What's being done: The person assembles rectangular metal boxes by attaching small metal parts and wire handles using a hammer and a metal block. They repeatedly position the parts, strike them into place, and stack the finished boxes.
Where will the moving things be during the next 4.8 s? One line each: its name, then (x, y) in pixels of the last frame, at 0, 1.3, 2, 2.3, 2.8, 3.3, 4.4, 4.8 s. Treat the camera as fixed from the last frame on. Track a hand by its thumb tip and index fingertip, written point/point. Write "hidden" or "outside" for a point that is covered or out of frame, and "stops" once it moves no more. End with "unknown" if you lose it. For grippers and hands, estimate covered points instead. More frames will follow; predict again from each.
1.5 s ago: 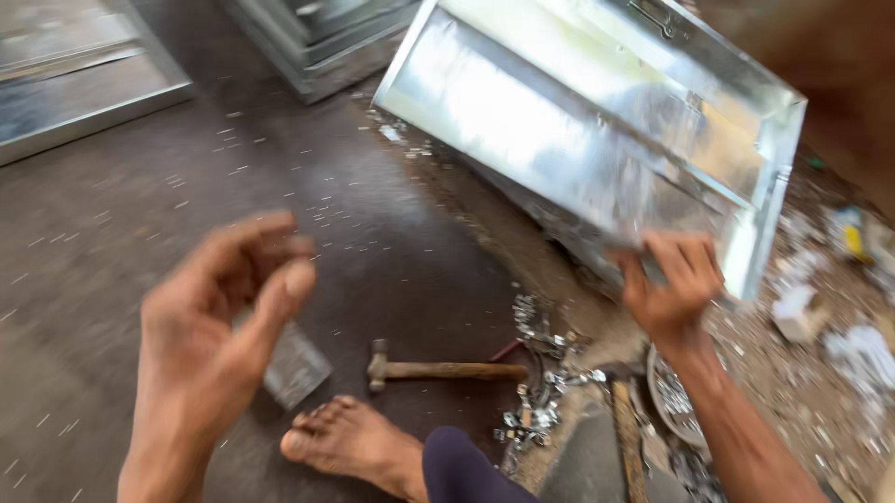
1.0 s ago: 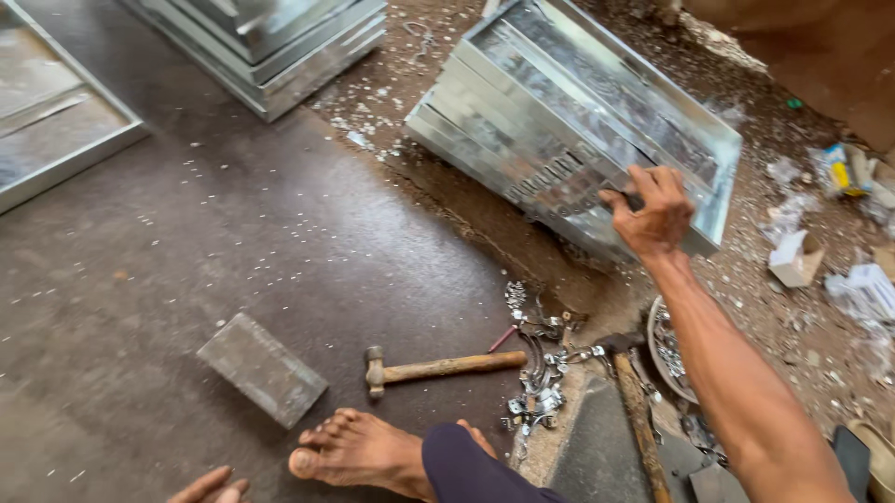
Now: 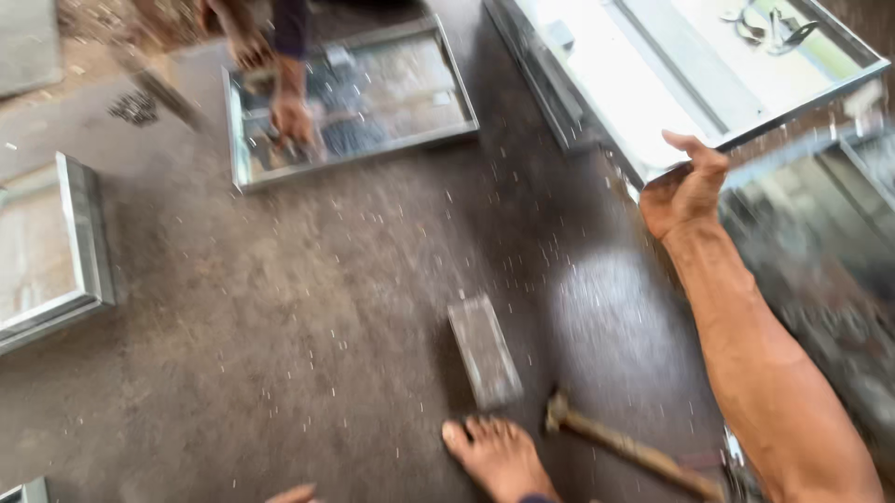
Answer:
shiny rectangular metal box lid: (678, 63) (406, 365) (406, 365) (406, 365) (406, 365) (406, 365) (344, 266) (447, 327)
curved metal handle: (790, 35) (477, 256) (467, 399) (487, 439) outside outside (371, 285) hidden
small metal plate with holes: hidden (491, 247) (483, 461) outside outside stops
right hand: (665, 128)/(661, 120) (671, 364)/(668, 348) (748, 428)/(748, 417) (735, 424)/(737, 417) (534, 492)/(521, 475) (561, 494)/(553, 481) (390, 246)/(396, 229) (554, 333)/(517, 334)

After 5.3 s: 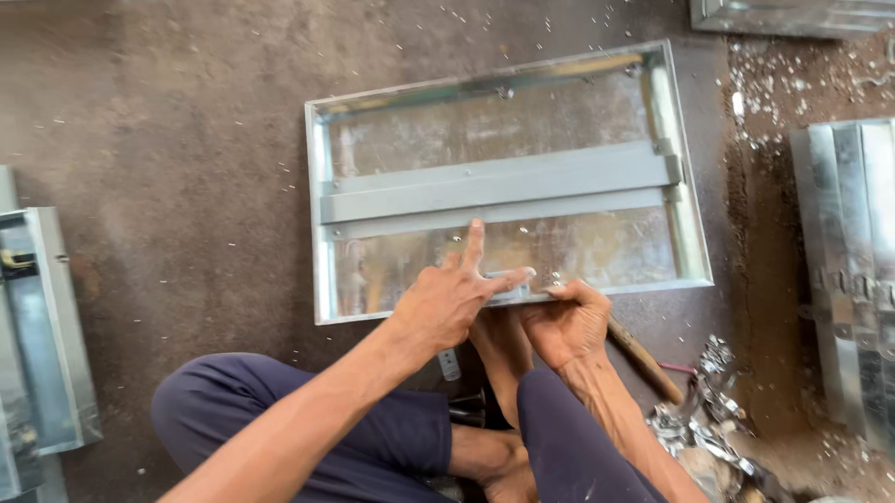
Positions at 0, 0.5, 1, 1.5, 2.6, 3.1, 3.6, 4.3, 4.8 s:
shiny rectangular metal box lid: (503, 187) (488, 161) (483, 166) (480, 171) (476, 77) (505, 63) (583, 128) (579, 194) (577, 196)
wooden-handled hammer: (636, 356) (646, 379) (831, 374) (583, 294) (714, 326) (714, 326) (714, 326) (714, 326) (647, 355)
curved metal handle: hidden hidden hidden hidden (540, 60) (556, 72) hidden hidden hidden
left hand: (457, 300)/(530, 264) (472, 277)/(535, 244) (470, 282)/(527, 248) (470, 284)/(529, 245) (487, 26)/outside (514, 42)/outside (551, 167)/(606, 66) (524, 288)/(569, 252) (507, 275)/(562, 248)
right hand: (558, 294)/(552, 281) (662, 409)/(674, 394) (673, 340)/(671, 325) (605, 367)/(604, 359) (544, 159)/(540, 154) (504, 117)/(523, 100) (563, 173)/(550, 150) (582, 296)/(575, 272) (624, 369)/(656, 354)

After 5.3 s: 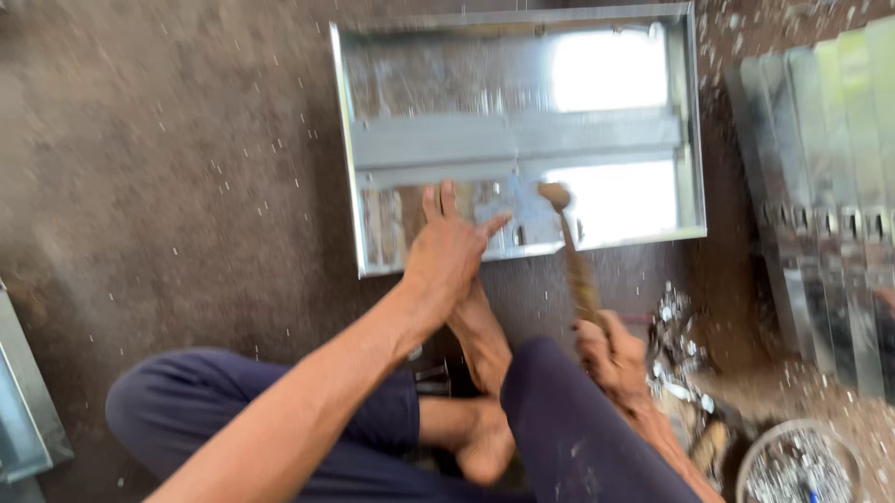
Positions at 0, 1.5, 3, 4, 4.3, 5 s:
shiny rectangular metal box lid: (520, 140) (513, 132) (448, 102) stops
wooden-handled hammer: (576, 268) (599, 353) (606, 317) stops
small metal plate with holes: (414, 352) (414, 352) (414, 352) (414, 299) (413, 299) (476, 288)
left hand: (456, 249)/(508, 210) (442, 241)/(479, 191) (373, 374)/(426, 362) (388, 312)/(422, 311) (385, 319)/(409, 299) (471, 290)/(475, 283)
right hand: (594, 336)/(585, 334) (614, 392)/(627, 381) (685, 304)/(692, 290) (535, 289)/(538, 282) (520, 296)/(526, 293) (495, 283)/(497, 278)

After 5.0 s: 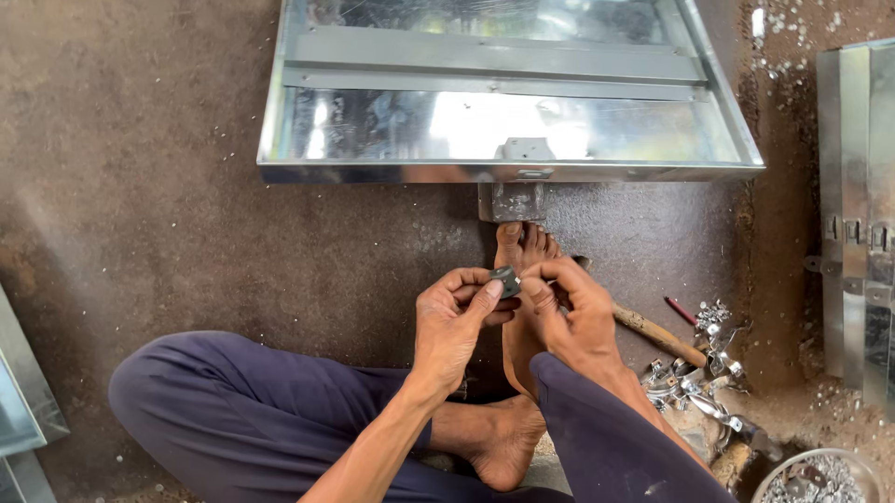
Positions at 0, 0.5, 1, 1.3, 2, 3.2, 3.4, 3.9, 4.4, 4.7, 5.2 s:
small metal plate with holes: (505, 284) (506, 276) (510, 288) (513, 285) (523, 277) (531, 274) (535, 274) (555, 259) (527, 205) (524, 205) (502, 214)
left hand: (499, 285)/(502, 276) (508, 290)/(509, 265) (512, 300)/(512, 283) (509, 299)/(510, 286) (521, 295)/(519, 273) (520, 293)/(521, 267) (518, 295)/(523, 265) (533, 273)/(546, 243) (516, 225)/(519, 205) (529, 231)/(528, 193) (508, 233)/(503, 203)
right hand: (526, 280)/(529, 274) (522, 291)/(531, 281) (549, 295)/(542, 279) (531, 309)/(528, 290) (538, 288)/(540, 273) (533, 291)/(532, 270) (534, 290)/(534, 273) (545, 272)/(546, 256) (579, 254)/(578, 249) (571, 248)/(595, 226) (542, 223)/(563, 184)

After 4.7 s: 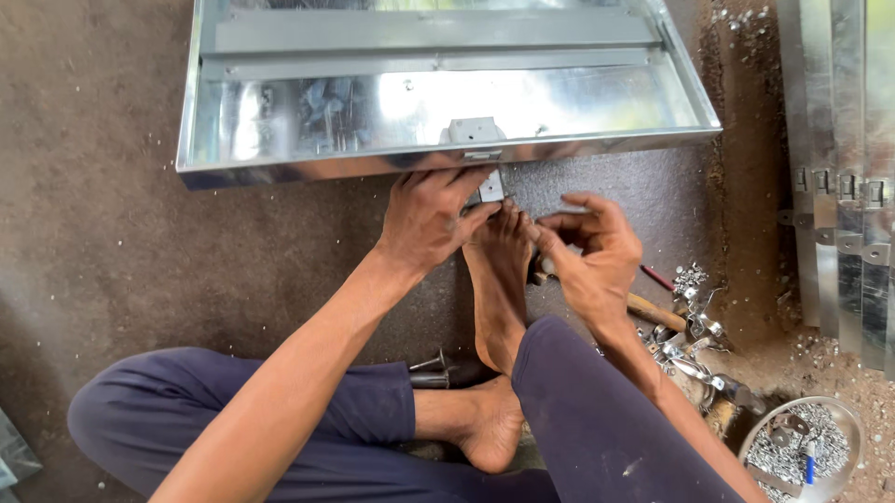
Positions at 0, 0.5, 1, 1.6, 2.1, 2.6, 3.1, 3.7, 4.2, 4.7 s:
wooden-handled hammer: (632, 300) (632, 300) (607, 288) (597, 287) (597, 287) (597, 287) (595, 287) (554, 262) (548, 254) (604, 274)
small metal plate with holes: (489, 186) (467, 197) (458, 200) (479, 193) (468, 195) (479, 194) stops
left hand: (495, 213)/(491, 174) (473, 217)/(464, 187) (462, 216)/(452, 186) (483, 212)/(478, 178) (473, 216)/(466, 186) (479, 215)/(480, 178) (481, 213)/(483, 178) (478, 216)/(481, 179) (476, 215)/(479, 184) (440, 232)/(421, 178)
right hand: (539, 227)/(562, 202) (507, 204)/(523, 161) (571, 269)/(573, 253) (506, 215)/(513, 212) (513, 220)/(516, 206) (564, 273)/(585, 242) (621, 321)/(640, 298) (591, 326)/(593, 290) (578, 316)/(578, 280) (622, 330)/(630, 296)

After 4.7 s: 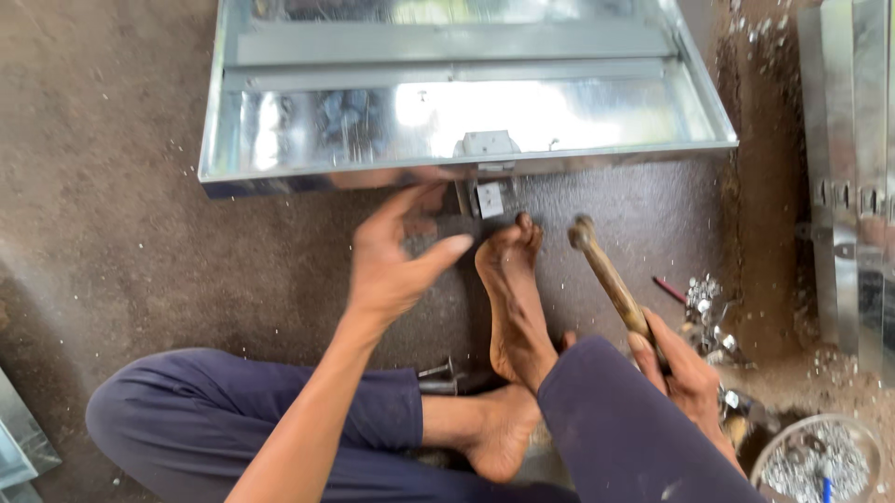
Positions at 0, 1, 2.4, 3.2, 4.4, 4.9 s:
shiny rectangular metal box lid: (459, 59) (385, 84) (382, 84) (384, 98) (392, 95) (388, 75)
wooden-handled hammer: (615, 286) (618, 308) (707, 245) (584, 248) (785, 390) (603, 259)
left hand: (452, 242)/(434, 187) (256, 206)/(227, 186) (259, 203)/(235, 186) (261, 204)/(236, 184) (261, 201)/(236, 185) (266, 196)/(243, 200)
right hand: (633, 342)/(642, 309) (620, 186)/(618, 157) (682, 334)/(673, 316) (574, 315)/(578, 316) (630, 311)/(626, 315) (594, 282)/(618, 254)

